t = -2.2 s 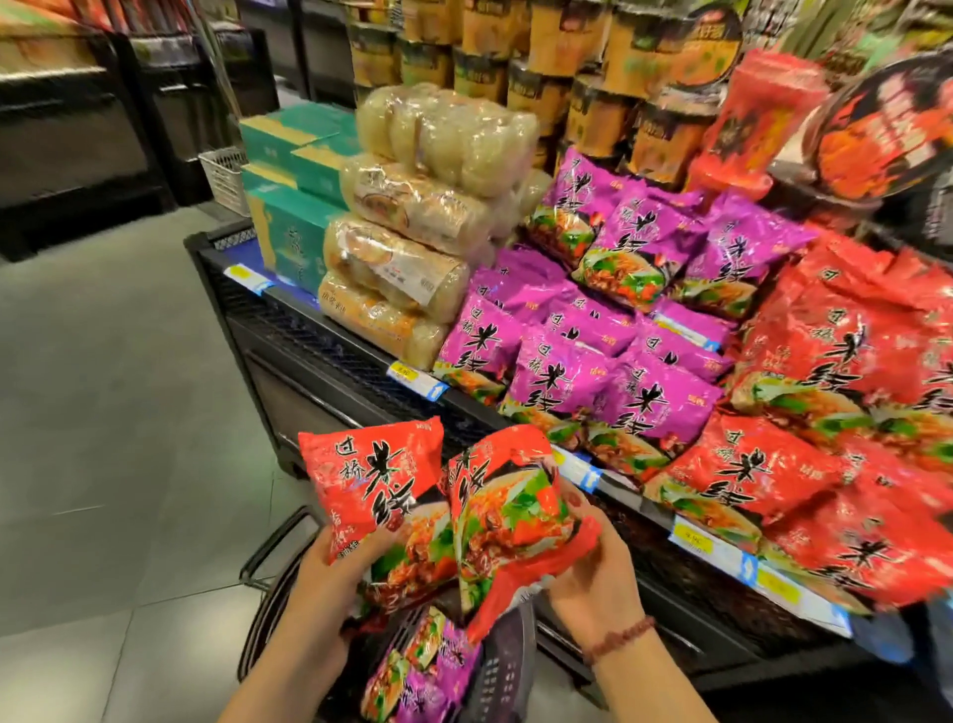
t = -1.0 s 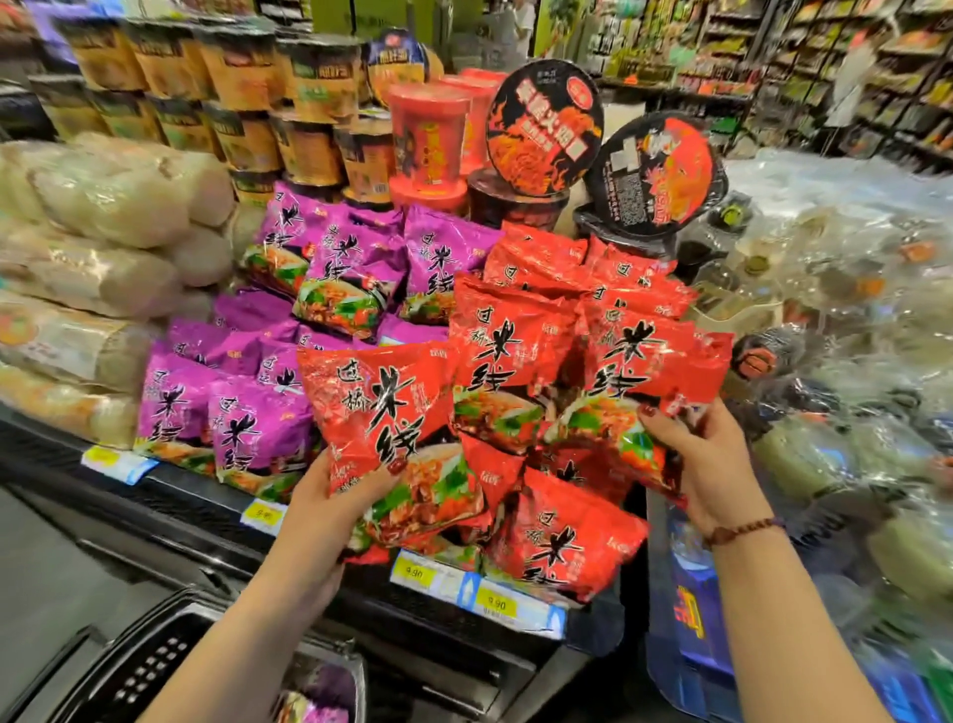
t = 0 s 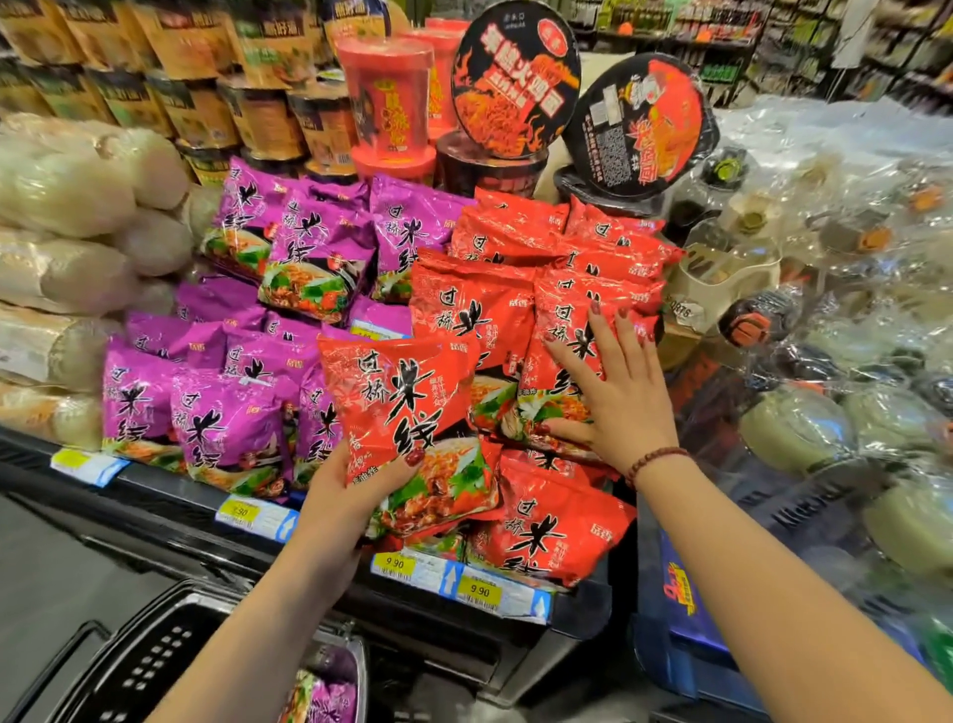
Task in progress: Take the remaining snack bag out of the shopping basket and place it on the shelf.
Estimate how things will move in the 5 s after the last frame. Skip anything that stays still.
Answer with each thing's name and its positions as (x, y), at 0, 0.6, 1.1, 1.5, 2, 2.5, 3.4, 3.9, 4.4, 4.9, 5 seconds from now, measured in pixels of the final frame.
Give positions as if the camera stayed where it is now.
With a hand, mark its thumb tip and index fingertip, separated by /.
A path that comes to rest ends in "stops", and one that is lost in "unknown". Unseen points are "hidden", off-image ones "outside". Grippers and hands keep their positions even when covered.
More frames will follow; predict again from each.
red rice noodle bag: (584, 373) (605, 398) (607, 395) (608, 399) (601, 394) stops
red rice noodle bag: (412, 428) (500, 404) (517, 346) (493, 345) (462, 325) (446, 340) (458, 344) (472, 350) (459, 354) (463, 368) (462, 368)
red rice noodle bag: (474, 328) hidden hidden hidden hidden hidden (422, 318) (495, 268) stops
left hand: (423, 468)/(394, 429) (485, 436)/(443, 367) (513, 359)/(441, 327) (490, 372)/(443, 334) (448, 351)/(390, 267) (409, 388)/(397, 409) (427, 311)/(427, 304) (468, 251)/(472, 239) (458, 374)/(450, 273) (472, 386)/(477, 293) (471, 387)/(474, 296)
right hand: (547, 421)/(557, 339) (574, 399)/(568, 359) (575, 401)/(578, 336) (595, 391)/(591, 341) (463, 396)/(501, 297) (447, 402)/(478, 306) (466, 412)/(505, 316) (471, 411)/(504, 322) (466, 426)/(503, 310) (456, 436)/(497, 306) (456, 438)/(498, 307)

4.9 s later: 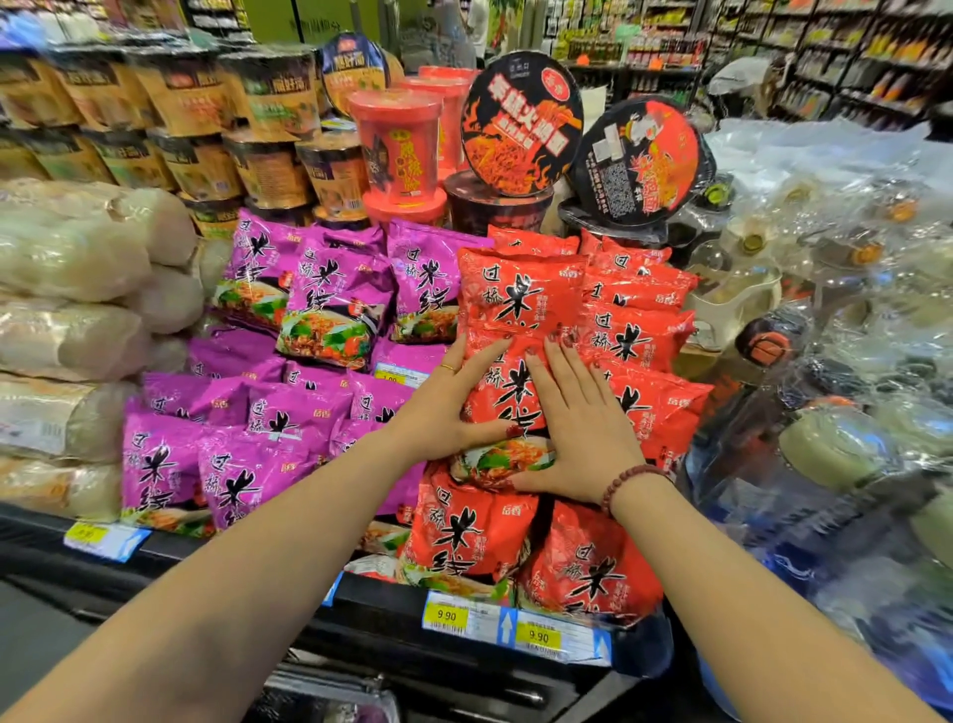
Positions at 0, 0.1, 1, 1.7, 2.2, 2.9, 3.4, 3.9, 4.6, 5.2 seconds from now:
left hand: (513, 424)/(515, 333) (513, 426)/(512, 335) (223, 577)/(230, 532) outside outside outside outside outside outside outside
right hand: (504, 477)/(536, 344) (504, 479)/(539, 346) (307, 578)/(309, 504) outside outside outside outside outside outside outside

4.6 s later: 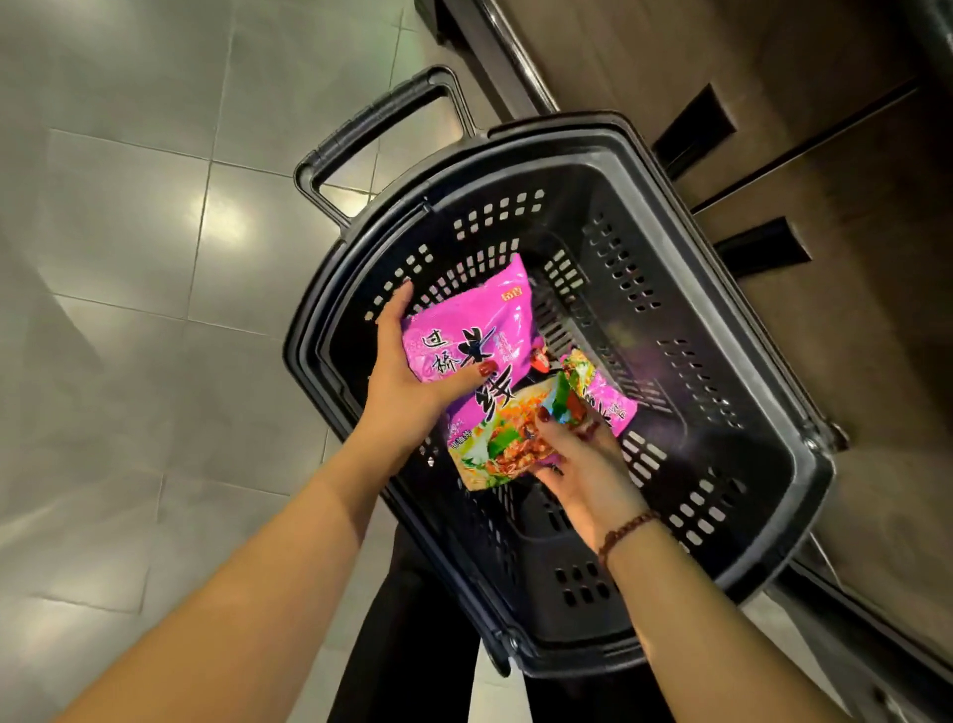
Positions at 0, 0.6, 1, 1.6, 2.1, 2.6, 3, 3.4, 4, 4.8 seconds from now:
purple rice noodle bag: (484, 373) (478, 367) (466, 354) (481, 361) hidden hidden hidden hidden hidden hidden
purple rice noodle bag: (599, 394) (599, 394) (592, 393) (614, 434) outside hidden hidden hidden hidden hidden
left hand: (490, 373)/(420, 287) (489, 378)/(447, 339) (477, 366)/(444, 325) (483, 394)/(450, 341) unknown
right hand: (537, 422)/(544, 398) (577, 400)/(556, 411) (571, 388)/(551, 389) (582, 414)/(580, 421) unknown

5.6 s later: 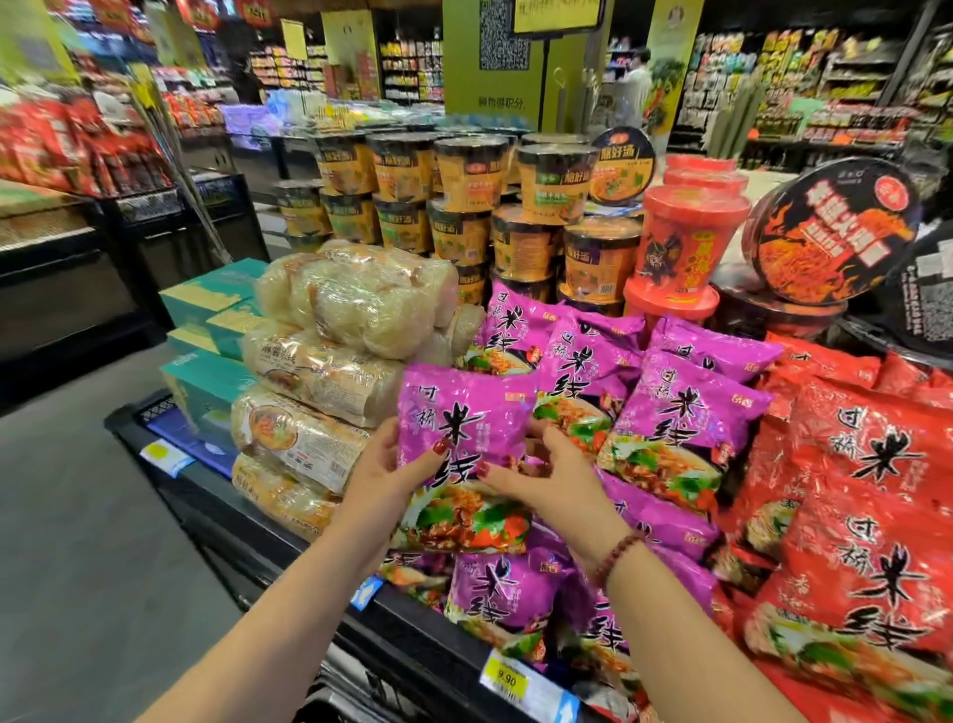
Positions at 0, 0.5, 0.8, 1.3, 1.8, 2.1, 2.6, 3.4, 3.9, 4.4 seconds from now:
purple rice noodle bag: (465, 459) (495, 374) (481, 355) (483, 382) stops
left hand: (449, 452)/(435, 417) (466, 497)/(439, 433) (475, 534)/(447, 468) (479, 532)/(448, 469) (440, 524)/(432, 474) (427, 530)/(432, 471) (422, 563)/(457, 494) (468, 589)/(474, 508) (544, 612)/(546, 521) (556, 614)/(552, 525)
right hand: (471, 470)/(509, 418) (504, 372)/(538, 361) (490, 353)/(524, 339) (462, 387)/(474, 338) (462, 396)/(475, 344) (487, 485)/(515, 432) (470, 602)/(509, 537) (547, 592)/(586, 539) (555, 608)/(608, 533) (553, 605)/(609, 530)

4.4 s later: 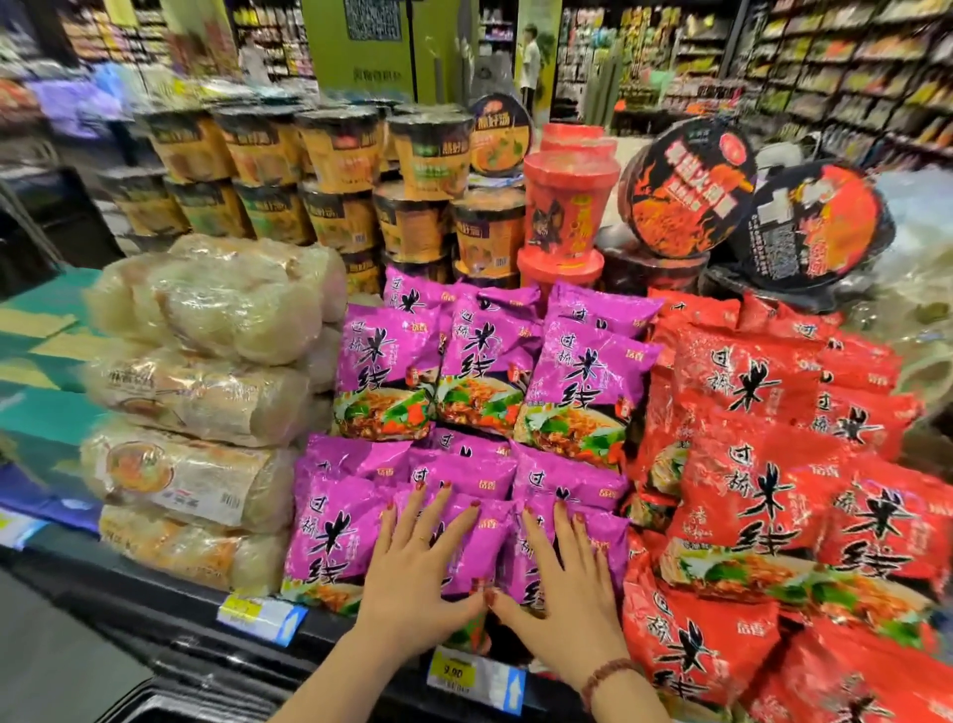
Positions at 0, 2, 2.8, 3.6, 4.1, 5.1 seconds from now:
left hand: (491, 593)/(477, 505) (424, 455)/(413, 361) (468, 418)/(466, 366) (472, 421)/(456, 359) (460, 404)/(451, 345) (568, 355)/(581, 338)
right hand: (485, 586)/(531, 499) (415, 281)/(410, 267) (462, 268)/(456, 268) (421, 266)/(422, 267) (467, 317)/(475, 288) (548, 420)/(573, 376)

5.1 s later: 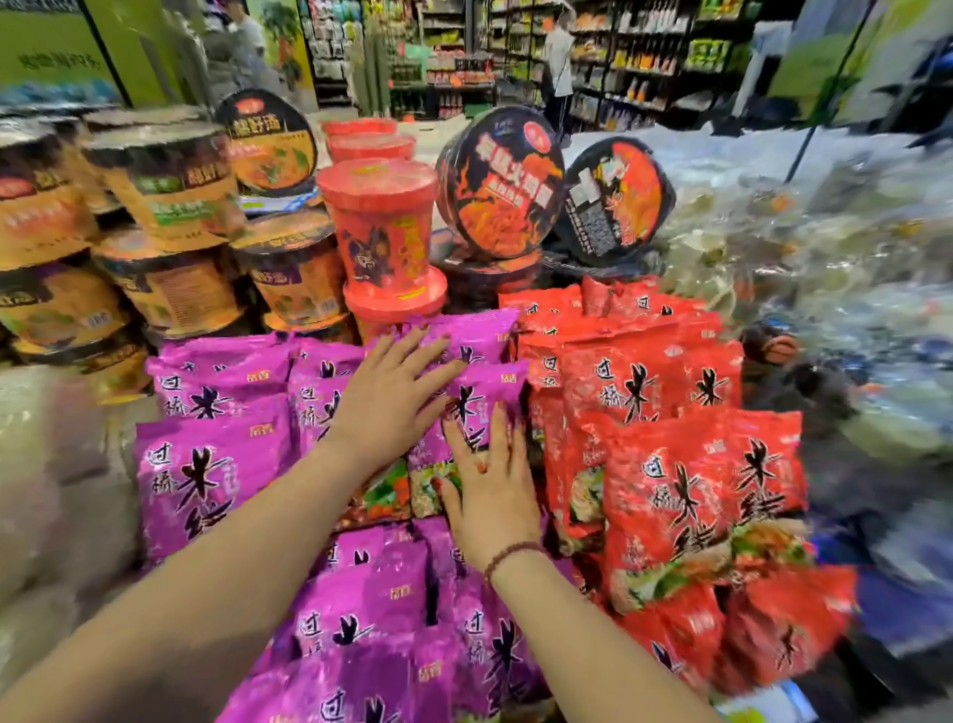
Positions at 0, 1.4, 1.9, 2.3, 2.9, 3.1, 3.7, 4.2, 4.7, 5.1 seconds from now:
red rice noodle bag: (673, 507) (783, 429) (729, 526) (674, 554) (677, 552) (689, 555) (654, 554) (680, 556) (657, 558) (674, 564)
red rice noodle bag: (628, 395) (614, 442) (614, 461) (663, 450) (690, 456) stops
left hand: (444, 400)/(450, 371) (620, 472)/(599, 441) (633, 506)/(612, 467) (616, 486)/(569, 438) (676, 542)/(598, 475) (684, 579)/(610, 498) (649, 653)/(619, 604) (671, 623)/(653, 551) (638, 575)/(633, 509) (659, 578)/(650, 501)
right hand: (445, 478)/(456, 418) (798, 505)/(801, 478) (770, 608)/(760, 552) (690, 604)/(736, 499) (685, 598)/(699, 484) (690, 604)/(720, 494) (673, 626)/(678, 517) (684, 613)/(682, 504) (670, 609)/(650, 505) (683, 610)/(665, 501)

